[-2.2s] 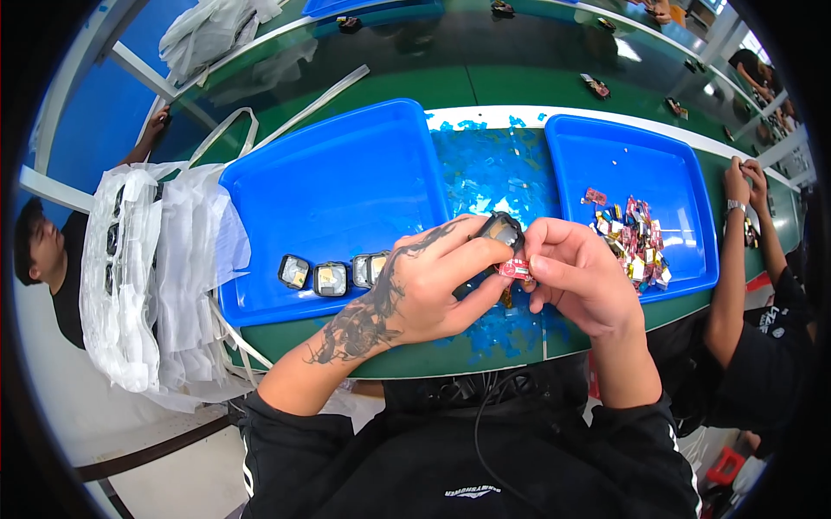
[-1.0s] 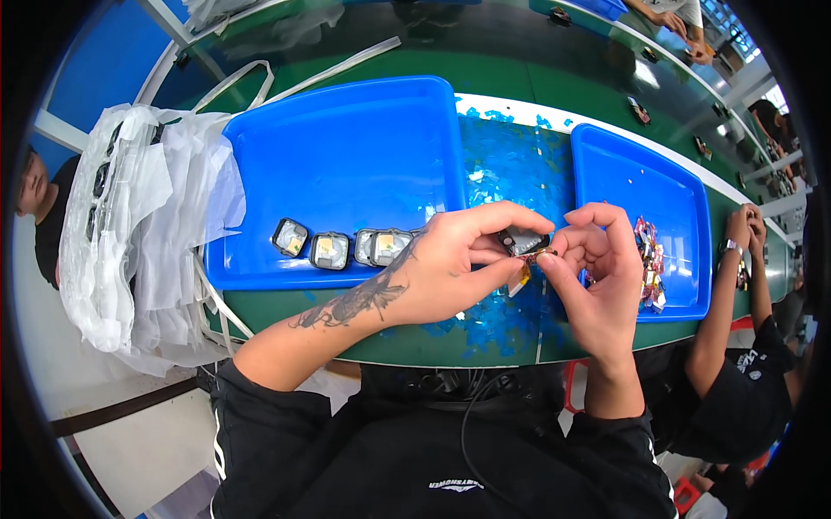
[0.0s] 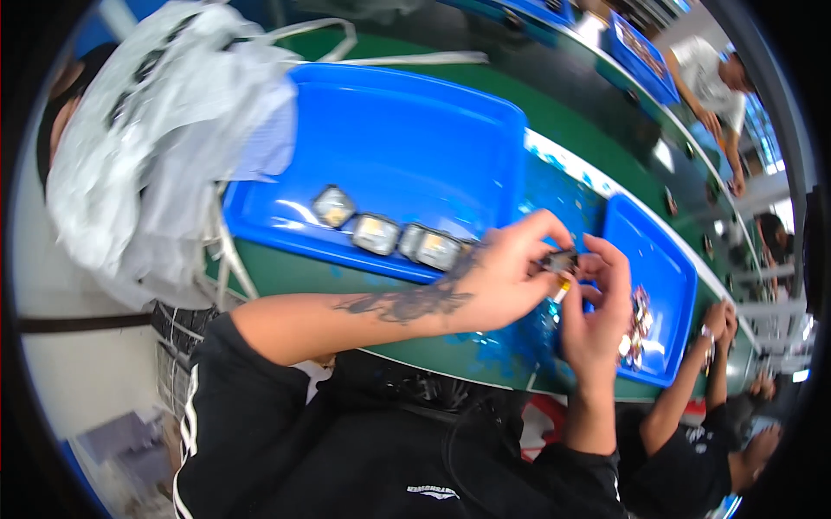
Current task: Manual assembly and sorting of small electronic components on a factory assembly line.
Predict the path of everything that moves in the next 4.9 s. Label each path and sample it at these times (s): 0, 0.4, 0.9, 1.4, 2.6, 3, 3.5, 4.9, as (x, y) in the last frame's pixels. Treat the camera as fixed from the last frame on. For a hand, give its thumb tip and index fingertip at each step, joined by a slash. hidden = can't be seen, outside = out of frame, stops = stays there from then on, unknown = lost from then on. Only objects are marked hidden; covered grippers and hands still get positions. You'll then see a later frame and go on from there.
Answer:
black smartwatch case: (558, 261) (601, 133) (667, 181) stops
red circuit board with battery: (561, 269) (598, 130) (666, 177) stops
black smartwatch case: (438, 250) (485, 230) (558, 198) (542, 228) (540, 231) (563, 244) (559, 257) (557, 273)
red circuit board with battery: hidden hidden hidden hidden (650, 284) (632, 278) (568, 286) (583, 301)
left hand: (553, 279)/(566, 246) (450, 261)/(457, 229) (553, 198)/(558, 189) (538, 227)/(541, 215) (540, 249)/(553, 236) (559, 302)/(582, 273) (562, 306)/(571, 275) (572, 309)/(566, 311)
right hand: (566, 279)/(589, 241) (581, 141)/(596, 125) (657, 230)/(655, 225) (616, 291)/(622, 285) (657, 285)/(659, 273) (644, 291)/(644, 286) (587, 284)/(591, 278) (582, 298)/(583, 286)

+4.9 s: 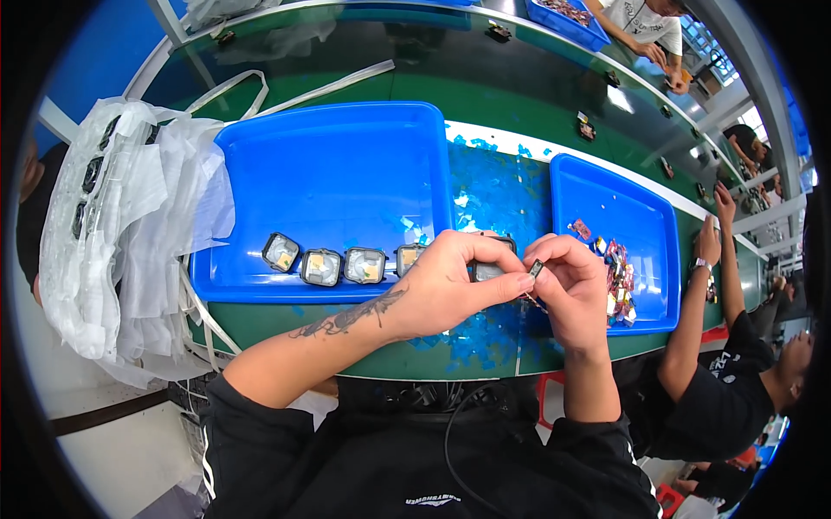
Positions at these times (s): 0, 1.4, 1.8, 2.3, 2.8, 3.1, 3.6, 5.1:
black smartwatch case: (491, 257) (522, 236) (528, 240) (538, 248) (532, 222) (530, 254) (513, 262) (518, 257)
red circuit board with battery: (534, 275) (511, 277) (515, 283) (524, 288) (529, 266) (536, 296) (531, 277) (516, 268)
left hand: (523, 286)/(520, 290) (502, 262)/(516, 228) (505, 268)/(520, 233) (504, 270)/(526, 229) (493, 253)/(525, 225) (497, 289)/(523, 273) (492, 291)/(495, 281) (502, 277)/(513, 239)
right hand: (532, 272)/(530, 260) (519, 253)/(526, 245) (522, 256)/(532, 258) (522, 255)/(562, 246) (525, 284)/(526, 267) (541, 298)/(537, 291) (528, 280)/(528, 273) (511, 271)/(540, 238)

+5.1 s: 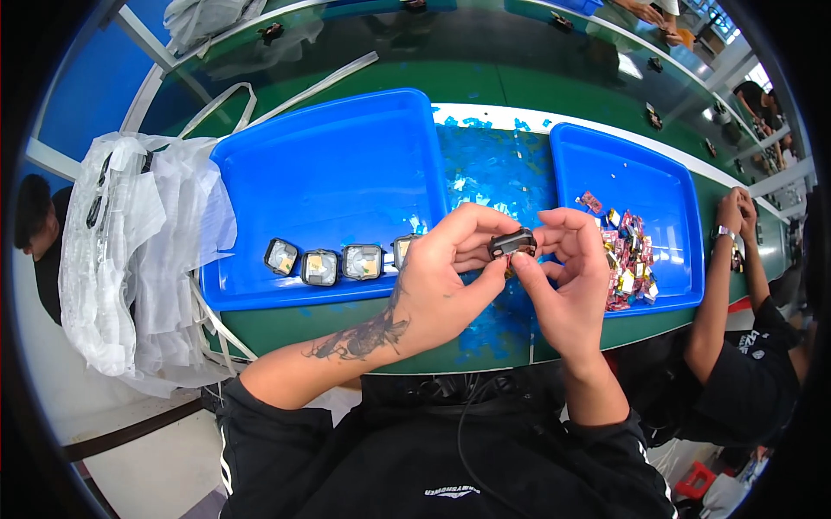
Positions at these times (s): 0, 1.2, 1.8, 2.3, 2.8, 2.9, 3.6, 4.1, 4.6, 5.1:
black smartwatch case: (512, 244) (543, 93) stops
red circuit board with battery: (512, 256) (545, 91) stops
black smartwatch case: (362, 262) (475, 194) (459, 193) (492, 231) (482, 228) (479, 226) (490, 211) (518, 219) (521, 225) (519, 227)
red circuit board with battery: hidden (585, 202) (594, 223) (523, 263) (517, 254) (514, 249) (499, 267) (509, 258) (518, 270) (510, 272)
left hand: (504, 264)/(512, 221) (466, 177)/(472, 159) (482, 224)/(497, 191) (511, 285)/(509, 268) (505, 277)/(499, 262) (504, 272)/(499, 259) (483, 225)/(485, 172) (501, 248)/(513, 205) (500, 254)/(510, 206) (498, 259)/(510, 211)
right hand: (514, 256)/(544, 218) (598, 207)/(601, 198) (609, 225)/(612, 218) (536, 261)/(535, 251) (532, 267)/(534, 261) (537, 264)/(538, 256) (521, 255)/(528, 236) (521, 241)/(526, 233) (526, 251)/(532, 245) (521, 247)/(527, 244)

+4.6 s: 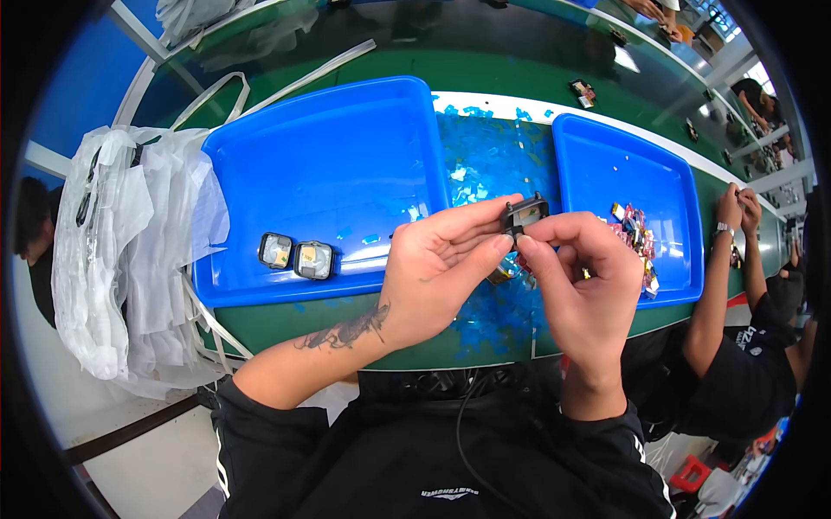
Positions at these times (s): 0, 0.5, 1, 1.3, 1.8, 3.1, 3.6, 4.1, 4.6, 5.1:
black smartwatch case: (526, 217) (528, 219) (530, 217) (524, 204) (529, 244) (525, 226) (535, 235) (504, 85) (557, 73) (557, 73)
red circuit board with battery: (522, 263) (518, 265) (530, 263) (523, 242) (540, 262) (527, 246) (531, 244) (501, 88) (554, 68) (554, 68)
black smartwatch case: hidden hidden hidden hidden hidden hidden hidden hidden (372, 219) (459, 201)
left hand: (504, 247)/(514, 197) (502, 252)/(514, 203) (499, 239)/(508, 192) (486, 231)/(497, 177) (500, 271)/(513, 256) (508, 265)/(517, 217) (508, 266)/(520, 216) (355, 238)/(352, 181) (367, 216)/(371, 194) (456, 178)/(476, 184)
right hand: (530, 243)/(536, 238) (525, 240)/(531, 237) (527, 226)/(552, 229) (537, 254)/(543, 239) (543, 258)/(547, 254) (524, 256)/(554, 267) (523, 252)/(555, 239) (510, 100)/(514, 64) (466, 146)/(470, 125) (615, 197)/(613, 198)

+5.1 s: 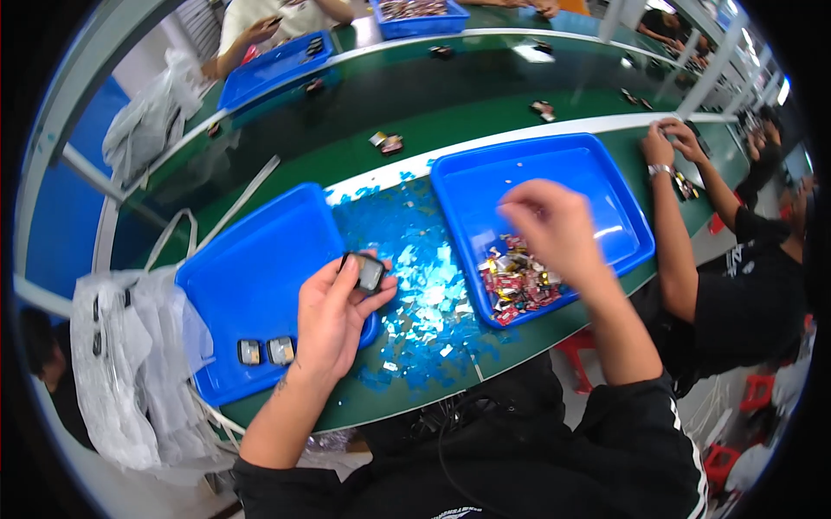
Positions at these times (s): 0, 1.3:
black smartwatch case: (365, 272) (426, 298)
left hand: (354, 257)/(377, 254) (410, 311)/(414, 286)
right hand: (505, 213)/(506, 213) (438, 301)/(434, 284)

